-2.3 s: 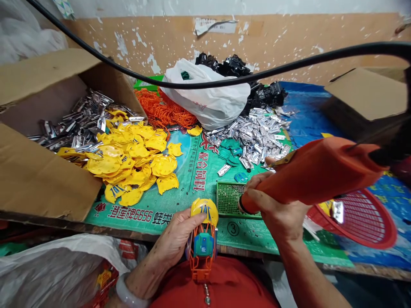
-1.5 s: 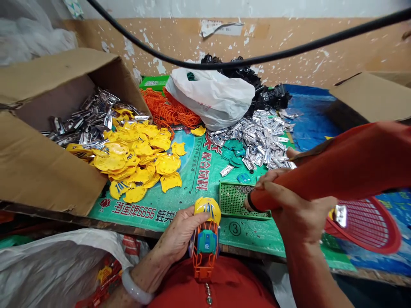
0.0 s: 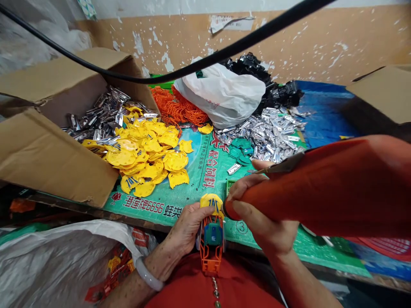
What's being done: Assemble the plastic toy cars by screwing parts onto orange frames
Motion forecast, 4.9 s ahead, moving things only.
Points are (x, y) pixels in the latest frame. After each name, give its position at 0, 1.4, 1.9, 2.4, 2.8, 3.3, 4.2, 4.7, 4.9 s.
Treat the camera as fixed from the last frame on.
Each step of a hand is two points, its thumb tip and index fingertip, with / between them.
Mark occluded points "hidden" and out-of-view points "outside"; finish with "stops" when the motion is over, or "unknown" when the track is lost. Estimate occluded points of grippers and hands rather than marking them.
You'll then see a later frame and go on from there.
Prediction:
orange electric screwdriver: (324, 190) (347, 176) (342, 179) (370, 169) (336, 177) (323, 168) (329, 178) (339, 196) (359, 182)
toy car with yellow hood: (211, 233) (214, 231) (216, 234) (218, 237) (217, 236) (217, 239) (216, 240) stops
left hand: (219, 207)/(218, 211) (222, 210)/(224, 211) (228, 216)/(226, 220) (224, 212)/(227, 220) (220, 210)/(224, 219) (218, 211)/(219, 220) (218, 210)/(220, 222) unknown
right hand: (232, 199)/(245, 182) (265, 188)/(281, 200) (265, 189)/(274, 194) (282, 182)/(296, 173) (269, 192)/(293, 144) (243, 193)/(250, 185) (228, 202)/(244, 169) (219, 210)/(233, 208) (240, 202)/(250, 200)

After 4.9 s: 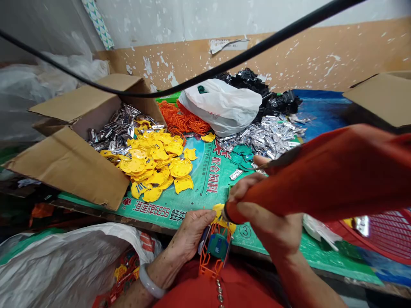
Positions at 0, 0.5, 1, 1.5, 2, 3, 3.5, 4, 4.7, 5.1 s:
orange electric screwdriver: (324, 178) (315, 145) (282, 138) stops
toy car with yellow hood: (217, 241) (213, 231) (211, 222) (206, 218) (203, 215) (155, 231) (74, 303) hidden hidden hidden
left hand: (218, 212)/(220, 222) (211, 207)/(209, 214) (203, 200)/(204, 202) (195, 195)/(204, 197) (194, 192)/(203, 194) (142, 212)/(148, 216) (54, 305)/(74, 292) (117, 272)/(123, 274) (207, 132)/(206, 127) (201, 128)/(198, 122)
right hand: (236, 200)/(244, 198) (262, 164)/(273, 162) (237, 215)/(242, 194) (208, 230)/(210, 206) (207, 227)/(216, 199) unknown

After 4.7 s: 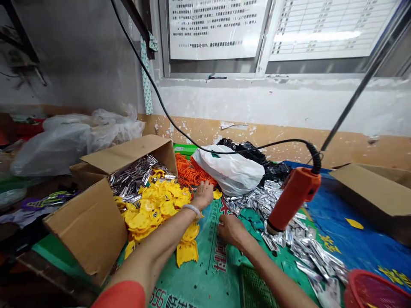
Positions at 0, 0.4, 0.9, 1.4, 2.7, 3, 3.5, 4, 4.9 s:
orange plastic car frame: hidden hidden (203, 193) (212, 205) (209, 271) (215, 280) (214, 291) (214, 278) (212, 291)
tangled bunch of orange frames: (200, 178) (206, 180) (212, 194) (225, 207) (221, 205) stops
left hand: (218, 190)/(216, 185) (210, 184)/(209, 178) (207, 199)/(206, 193) (208, 212)/(212, 209) (209, 241)/(213, 242) (212, 246)/(218, 244) (212, 247)/(212, 252) (210, 255)/(208, 254) (225, 268)/(218, 264)
right hand: (216, 225)/(218, 220) (225, 224)/(227, 220) (229, 237)/(232, 234) (230, 222)/(233, 200) unknown

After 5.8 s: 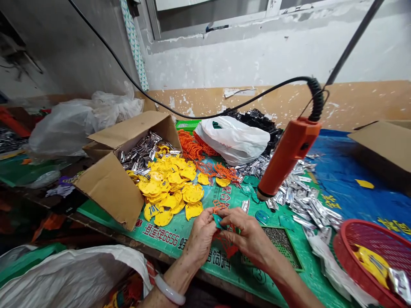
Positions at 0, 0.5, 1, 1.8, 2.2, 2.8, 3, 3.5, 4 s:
orange plastic car frame: (225, 233) (223, 231) (223, 227) (220, 222) (224, 226) stops
teal plastic car roof: (218, 222) (220, 221) (223, 221) (234, 223) (233, 227) (232, 227) (231, 226) stops
left hand: (224, 220)/(225, 209) (217, 217)/(217, 209) (225, 219)/(220, 207) (220, 215)/(215, 213) (220, 214)/(218, 213) (225, 217)/(228, 213) (225, 218)/(227, 214) (225, 220)/(225, 216) (222, 222)/(222, 217)
right hand: (220, 232)/(219, 231) (231, 219)/(223, 225) (233, 226)/(226, 218) (231, 231)/(233, 216) (231, 235)/(231, 218) (230, 232)/(231, 217) (230, 232)/(231, 217) (229, 232)/(229, 217) (227, 234)/(228, 219)

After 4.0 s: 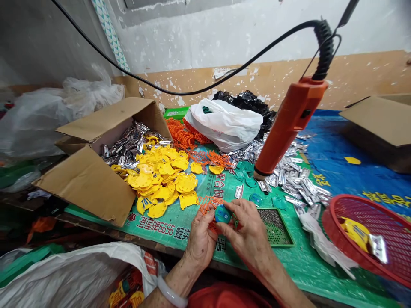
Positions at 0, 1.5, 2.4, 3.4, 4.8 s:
orange electric screwdriver: (289, 128) (289, 128) (289, 128) (289, 128) (295, 182)
orange plastic car frame: (216, 216) (217, 222) (219, 224) (236, 248) (234, 252)
teal plastic car roof: (222, 215) (223, 223) (227, 224) (237, 246) (236, 249)
left hand: (215, 209)/(216, 205) (226, 222)/(224, 210) (221, 216)/(226, 217) (244, 252)/(241, 236) (243, 254)/(241, 243)
right hand: (221, 220)/(221, 206) (225, 231)/(225, 216) (223, 232)/(225, 217) (292, 176)/(317, 147) (254, 191)/(260, 184)

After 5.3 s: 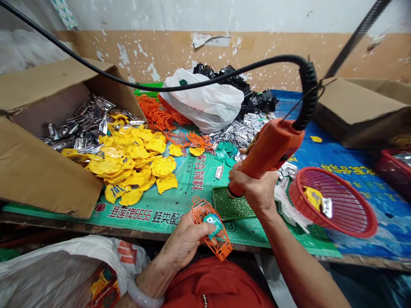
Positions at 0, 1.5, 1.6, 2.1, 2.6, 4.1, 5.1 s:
orange electric screwdriver: (265, 156) (272, 186) (273, 187) (284, 185) (301, 186) (291, 152) (299, 183)
orange plastic car frame: (211, 228) (206, 227) (206, 227) (206, 228) (208, 228) (206, 222) (202, 220)
teal plastic car roof: (213, 225) (207, 222) (206, 222) (207, 224) (210, 225) (207, 217) (204, 216)
left hand: (220, 226)/(218, 216) (215, 225)/(218, 213) (215, 226)/(218, 213) (215, 228)/(216, 218) (218, 231)/(219, 221) (211, 217)/(208, 208) (211, 218)/(209, 205)
right hand: (230, 171)/(237, 170) (218, 202)/(236, 159) (218, 203)/(237, 156) (220, 207)/(238, 165) (237, 210)/(249, 158) (242, 168)/(252, 167) (243, 199)/(262, 152)

